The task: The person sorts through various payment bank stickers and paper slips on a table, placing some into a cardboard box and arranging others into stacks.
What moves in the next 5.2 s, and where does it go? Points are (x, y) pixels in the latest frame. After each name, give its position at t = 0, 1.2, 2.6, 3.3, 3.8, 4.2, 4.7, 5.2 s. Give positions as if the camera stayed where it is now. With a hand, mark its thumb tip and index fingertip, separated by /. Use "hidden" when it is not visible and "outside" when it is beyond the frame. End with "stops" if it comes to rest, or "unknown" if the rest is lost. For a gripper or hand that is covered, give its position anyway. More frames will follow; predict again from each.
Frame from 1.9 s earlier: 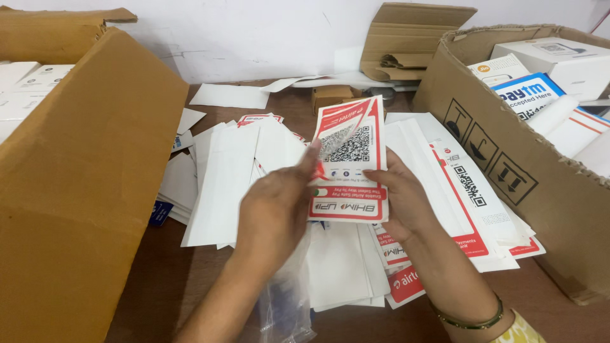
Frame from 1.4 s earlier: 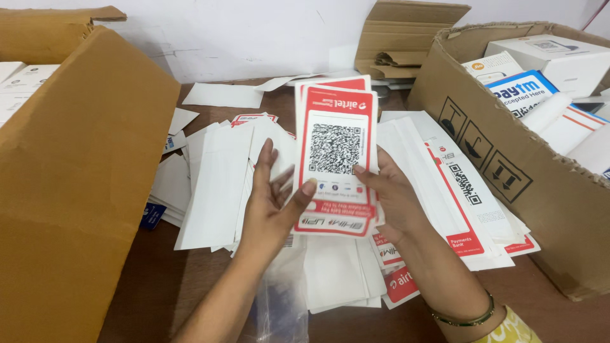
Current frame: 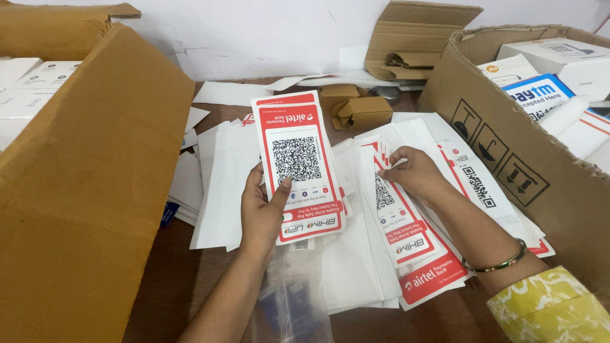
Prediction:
stack of red Airtel QR stickers: (297, 167) (298, 172) (297, 171) (251, 159) (303, 121) (313, 156) (291, 40) (10, 56)
small bunch of red Airtel QR stickers: (393, 205) (371, 186) (383, 147) hidden hidden hidden hidden hidden
left hand: (287, 180)/(277, 161) (288, 183)/(272, 160) (285, 179)/(278, 161) (253, 175)/(238, 159) (291, 169)/(287, 159) (303, 188)/(298, 168) (275, 22)/(255, 6) outside
right hand: (381, 175)/(389, 168) (360, 180)/(391, 137) (409, 127)/(398, 130) (344, 198)/(352, 162) (345, 167)/(335, 145) (315, 186)/(308, 185) (289, 164)/(280, 144) (266, 276)/(253, 231)

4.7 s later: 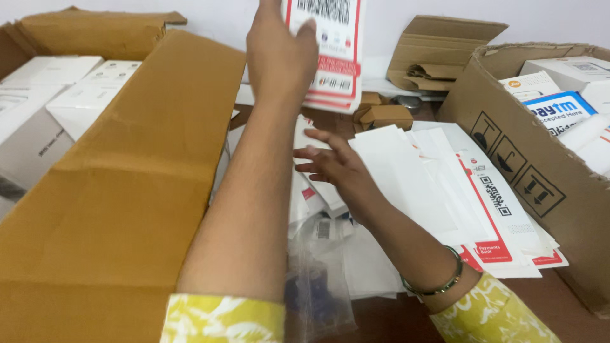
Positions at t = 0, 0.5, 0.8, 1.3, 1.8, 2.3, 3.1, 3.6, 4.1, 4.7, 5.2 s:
stack of red Airtel QR stickers: (326, 43) (84, 44) outside (29, 234) (31, 201) outside outside outside outside outside hidden
clear plastic bag: (319, 276) (319, 276) (319, 276) (319, 276) (319, 276) (319, 276) (286, 173) (253, 67) (47, 171) (17, 187) (17, 187)
left hand: (312, 27)/(295, 12) outside outside (21, 260)/(22, 221) (18, 211)/(30, 178) (254, 90)/(253, 87) (318, 185)/(321, 183) (206, 131)/(212, 126) (54, 195)/(60, 190) (19, 135)/(19, 135) (287, 177)/(254, 153)
right hand: (314, 155)/(306, 137) (284, 258)/(274, 217) (288, 259)/(276, 215) (288, 259)/(276, 217) (288, 241)/(281, 206) (332, 208)/(330, 188) (340, 204)/(337, 177) (353, 106)/(348, 91) (191, 208)/(173, 150) (261, 232)/(252, 194) (314, 204)/(340, 161)

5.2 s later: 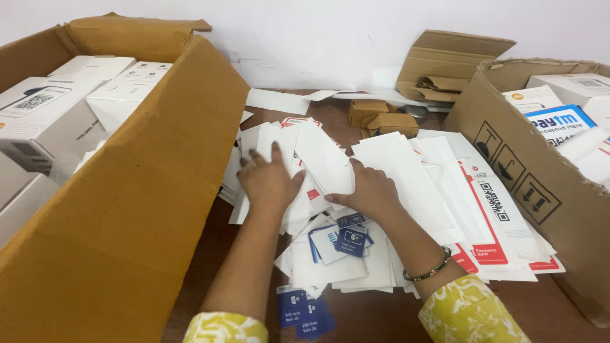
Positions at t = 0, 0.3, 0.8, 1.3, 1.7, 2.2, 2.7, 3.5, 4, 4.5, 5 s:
stack of white paper slips: (326, 162) (335, 163) (350, 154) (351, 153) (343, 154) (361, 172) (359, 173) (357, 173) (355, 177) (355, 176) (366, 170)
white paper slip: (281, 157) (275, 161) (277, 159) (298, 154) hidden hidden hidden hidden hidden hidden hidden
white paper slip: hidden hidden hidden hidden hidden hidden hidden (282, 179) (284, 171) (284, 171) (289, 149)
left hand: (303, 173)/(273, 149) (294, 192)/(256, 176) (289, 192)/(251, 174) (305, 184)/(272, 162) (343, 184)/(313, 153) (288, 181)/(258, 165) (275, 183)/(250, 163) (326, 180)/(327, 170) (310, 194)/(273, 172) (274, 168)/(269, 154) (274, 151)/(269, 137)
right hand: (328, 201)/(354, 161) (342, 184)/(367, 156) (362, 176)/(365, 167) (356, 186)/(366, 169) (365, 176)/(359, 167) (364, 184)/(362, 177) (360, 185)/(362, 179) (360, 183)/(358, 178) (362, 185)/(361, 178) (364, 183)/(360, 176) (374, 175)/(368, 169)

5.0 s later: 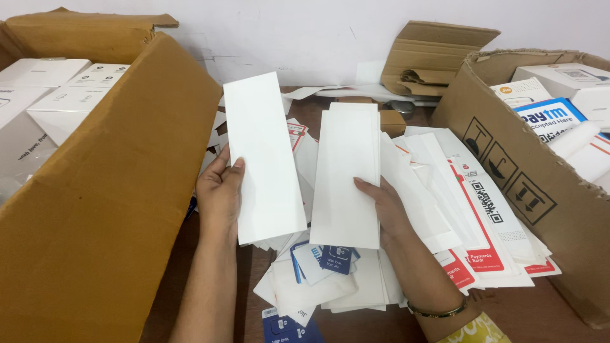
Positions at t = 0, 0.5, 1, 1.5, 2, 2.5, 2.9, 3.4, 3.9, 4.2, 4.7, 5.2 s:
stack of white paper slips: (347, 176) (338, 180) (375, 153) (348, 157) (326, 182) (320, 184) (324, 189) (321, 188) (353, 159) (367, 174) (359, 194) (350, 202)
left hand: (248, 161)/(242, 145) (304, 170)/(307, 164) (280, 162)/(289, 164) (253, 159)/(254, 165) (244, 167)/(236, 170) (236, 166)/(240, 164) (240, 164)/(250, 169) (262, 171)/(249, 169) (285, 166)/(282, 165) (289, 167)/(285, 173) (284, 203)/(246, 173) (239, 182)/(238, 173)
right hand: (356, 180)/(350, 174) (351, 180)/(349, 171) (358, 174)/(357, 162) (396, 160)/(392, 149) (432, 145)/(405, 147) (404, 159)/(404, 167) (394, 160)/(398, 165) (405, 155)/(400, 171) (404, 161)/(361, 150) (386, 170)/(380, 160) (377, 178)/(372, 172) (370, 181)/(364, 175)

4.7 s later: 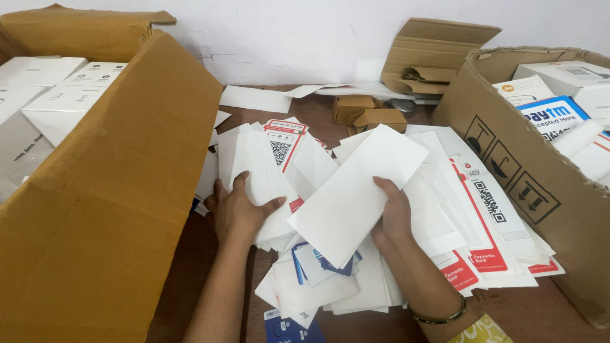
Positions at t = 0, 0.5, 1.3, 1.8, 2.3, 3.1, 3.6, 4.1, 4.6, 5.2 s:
stack of white paper slips: (358, 194) (350, 202) (351, 203) (346, 203) (347, 203) (348, 206) (340, 205) (340, 204) (340, 205) (350, 208)
white paper slip: hidden hidden (258, 185) (260, 177) (272, 193) (319, 196) hidden hidden hidden hidden
white paper slip: hidden hidden hidden hidden hidden (255, 187) (252, 169) (256, 182) (252, 180) (315, 201)
left hand: (283, 204)/(244, 173) (237, 182)/(236, 173) (325, 197)/(320, 179) (284, 197)/(249, 177) (269, 195)/(243, 177) (322, 201)/(303, 177) (300, 193)/(265, 175) (277, 202)/(231, 165) (234, 177)/(218, 155) (305, 193)/(295, 170)
right hand: (377, 178)/(372, 171) (369, 181)/(363, 175) (352, 183)/(358, 174) (356, 184)/(358, 174) (358, 182)/(358, 174) (354, 182)/(358, 175) (351, 185)/(353, 176) (353, 183)/(355, 175) stops

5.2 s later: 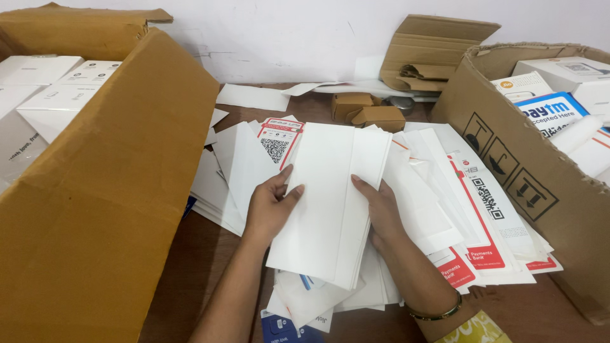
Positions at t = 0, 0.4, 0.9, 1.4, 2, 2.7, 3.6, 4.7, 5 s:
stack of white paper slips: (348, 205) (339, 205) (339, 205) (339, 205) (344, 205) (339, 202) (346, 205) (341, 168) (312, 179)
white paper slip: (250, 171) (250, 171) (256, 168) (260, 168) (313, 182) hidden hidden hidden hidden
white paper slip: hidden hidden hidden hidden (247, 158) (257, 161) (314, 165) hidden hidden
left hand: (304, 190)/(293, 168) (324, 193)/(310, 176) (280, 200)/(235, 169) (247, 177)/(232, 162) (283, 185)/(275, 164) (298, 188)/(240, 166) (296, 189)/(280, 158) (260, 152)/(261, 153) (245, 160)/(236, 161)
right hand: (354, 178)/(352, 172) (347, 183)/(350, 175) (349, 181)/(352, 174) (350, 181)/(353, 173) (360, 174)/(357, 171) (353, 180)/(355, 173) (359, 174)/(358, 170) (353, 178)/(361, 161) (400, 160)/(424, 147)

